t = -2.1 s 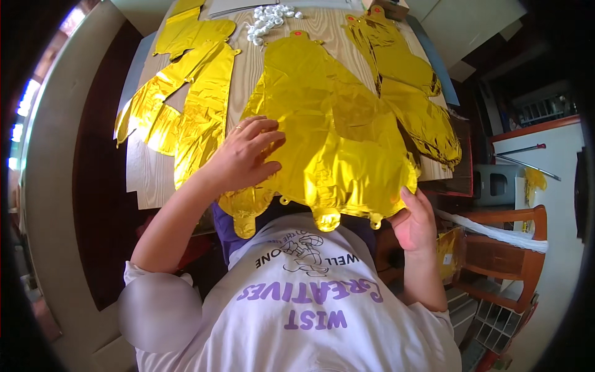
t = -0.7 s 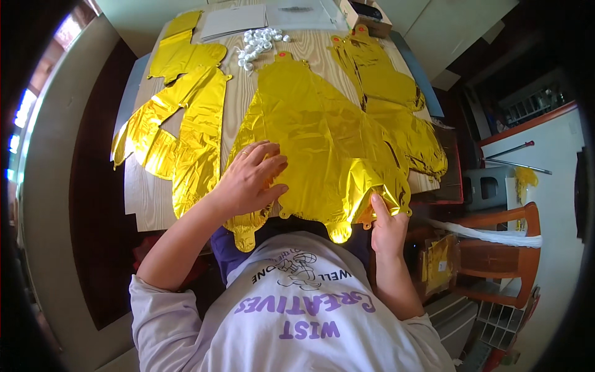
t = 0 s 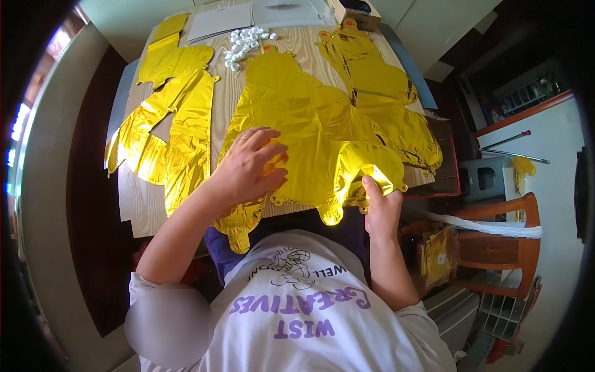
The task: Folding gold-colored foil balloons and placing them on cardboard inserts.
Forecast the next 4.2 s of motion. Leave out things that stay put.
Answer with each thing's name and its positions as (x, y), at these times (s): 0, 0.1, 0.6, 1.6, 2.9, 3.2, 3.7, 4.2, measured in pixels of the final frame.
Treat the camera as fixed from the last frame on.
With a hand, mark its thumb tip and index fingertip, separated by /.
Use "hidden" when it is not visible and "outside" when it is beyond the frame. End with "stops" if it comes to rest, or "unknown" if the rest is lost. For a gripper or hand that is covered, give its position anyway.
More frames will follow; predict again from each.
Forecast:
left hand: (278, 172)/(283, 147) (285, 173)/(293, 152) (284, 178)/(294, 156) (276, 184)/(291, 162) (281, 182)/(292, 160) (284, 182)/(295, 156) (287, 175)/(297, 149) (300, 167)/(305, 139)
right hand: (365, 178)/(368, 168) (369, 178)/(372, 163) (379, 176)/(383, 166) (378, 188)/(386, 172) (378, 189)/(386, 172) (381, 184)/(389, 169) (384, 179)/(392, 163) (387, 175)/(397, 157)

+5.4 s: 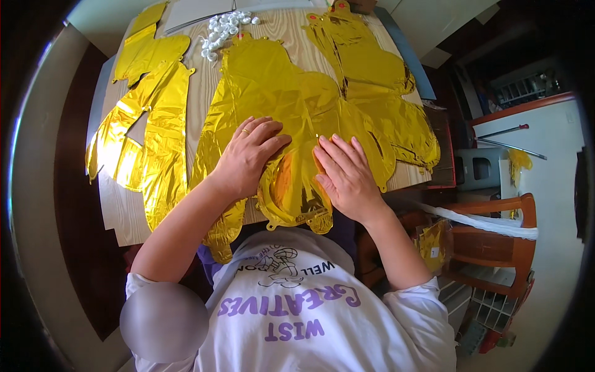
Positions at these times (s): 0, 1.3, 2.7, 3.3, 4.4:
gold foil letter balloon bundle: (293, 138) (292, 136) (298, 138) (294, 138) (276, 131)
left hand: (271, 157)/(287, 138) (276, 157)/(288, 137) (303, 163)/(318, 147) (286, 143)/(291, 120) (275, 150)/(275, 125)
right hand: (319, 175)/(318, 149) (322, 174)/(320, 144) (338, 214)/(330, 198) (338, 213)/(332, 201) (299, 87)/(301, 84)

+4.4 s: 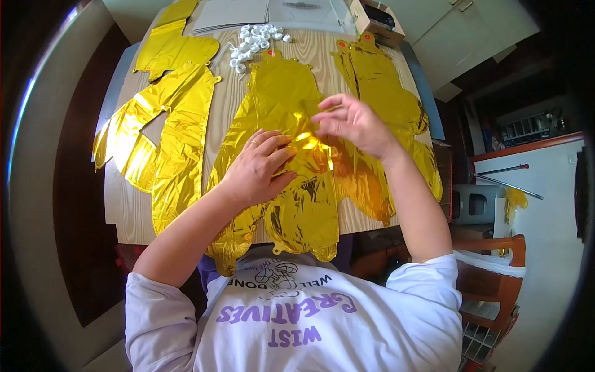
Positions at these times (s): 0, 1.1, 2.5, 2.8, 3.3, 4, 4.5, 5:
gold foil letter balloon bundle: (296, 156) (291, 155) (291, 155) (287, 157) (291, 161) (299, 163) (291, 168) (290, 160)
left hand: (291, 174)/(295, 150) (260, 158)/(262, 134) (276, 104)/(267, 74) (268, 101)/(262, 78) (291, 165)/(292, 127) (294, 180)/(297, 138) (280, 167)/(292, 137) (270, 165)/(290, 136)
right hand: (325, 118)/(326, 114) (324, 146)/(319, 113) (324, 147)/(321, 115) (327, 145)/(323, 115) (327, 145)/(321, 114) (380, 214)/(395, 215) (305, 238)/(309, 226) (316, 160)/(320, 131)

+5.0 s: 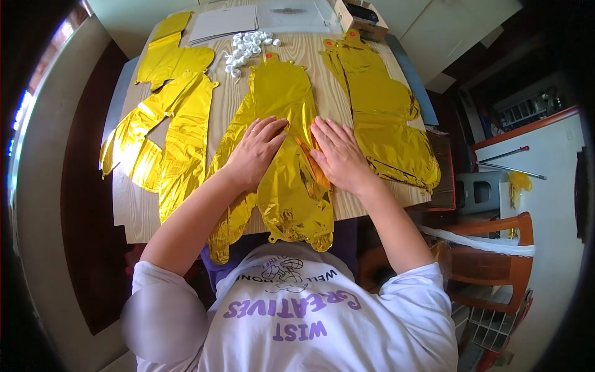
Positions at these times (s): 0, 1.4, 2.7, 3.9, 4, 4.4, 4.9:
left hand: (270, 160)/(287, 131) (309, 109)/(314, 96) (278, 198)/(285, 178) (259, 135)/(256, 111) (257, 125)/(253, 103) (257, 144)/(255, 118) (263, 152)/(261, 124)
right hand: (313, 151)/(315, 124) (316, 160)/(314, 145) (318, 166)/(311, 143) (279, 212)/(273, 195) (280, 212)/(273, 196) (277, 211)/(271, 191) (273, 217)/(267, 190)

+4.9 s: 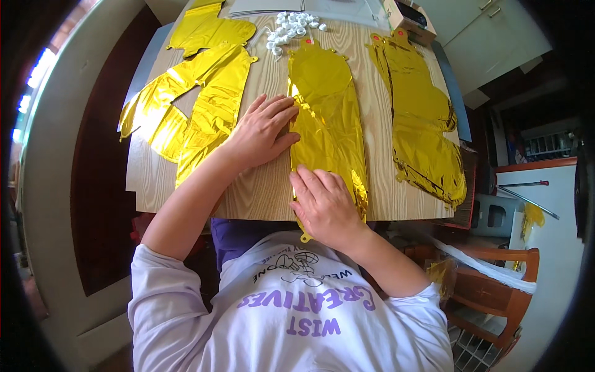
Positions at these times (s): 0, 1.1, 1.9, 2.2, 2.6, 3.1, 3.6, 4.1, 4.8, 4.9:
gold foil letter balloon bundle: (328, 139) (325, 143) (327, 142) (327, 141) (334, 140) (331, 133) (318, 126) (319, 129) (325, 179) (325, 179)
FALL printed cardboard insert: (267, 5) (267, 5) (267, 5) (267, 5) (267, 5) (267, 5) outside outside (335, 134) (331, 141)
left hand: (295, 136)/(297, 107) (295, 140)/(296, 110) (291, 146)/(293, 119) (293, 116)/(291, 96) (309, 144)/(308, 104) (317, 154)/(310, 113) (324, 158)/(314, 118) (323, 156)/(314, 116) (270, 135)/(272, 100) (279, 154)/(287, 127)
right hand: (295, 206)/(294, 177) (297, 217)/(292, 200) (293, 216)/(293, 191) (295, 216)/(292, 190) (292, 210)/(293, 185) (290, 23)/(296, 19) (268, 16)/(270, 16) outside/(266, 3) (360, 164)/(347, 163) (364, 182)/(345, 183)

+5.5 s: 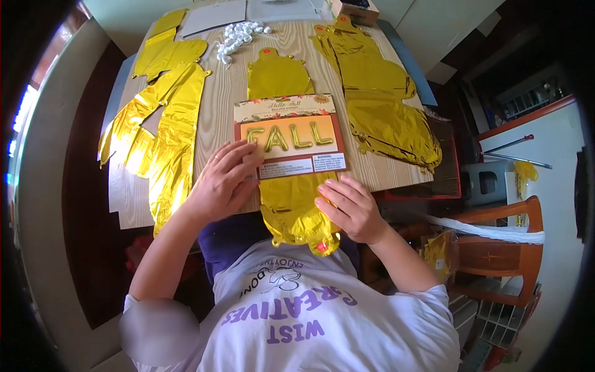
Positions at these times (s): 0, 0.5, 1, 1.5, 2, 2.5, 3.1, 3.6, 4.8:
gold foil letter balloon bundle: (293, 182) (300, 196) (301, 197) (291, 152) (291, 155) (296, 176) (301, 141) (287, 162) (287, 161)
FALL printed cardboard insert: (289, 137) (289, 149) (288, 151) (287, 150) (289, 152) (293, 177) (311, 155) (292, 175) (289, 177)
left hand: (252, 184)/(260, 159) (261, 213)/(269, 190) (259, 211)/(269, 192) (267, 199)/(263, 182) (255, 204)/(270, 177) (269, 225)/(271, 200) (303, 234)/(302, 192) (264, 224)/(276, 205) (271, 236)/(271, 205)
right hand: (328, 212)/(321, 200) (346, 193)/(337, 180) (345, 195)/(337, 178) (334, 177)/(333, 144) (334, 179)/(329, 160) (312, 210)/(308, 191) (339, 181)/(327, 169) (358, 213)/(368, 197) (332, 221)/(331, 192)

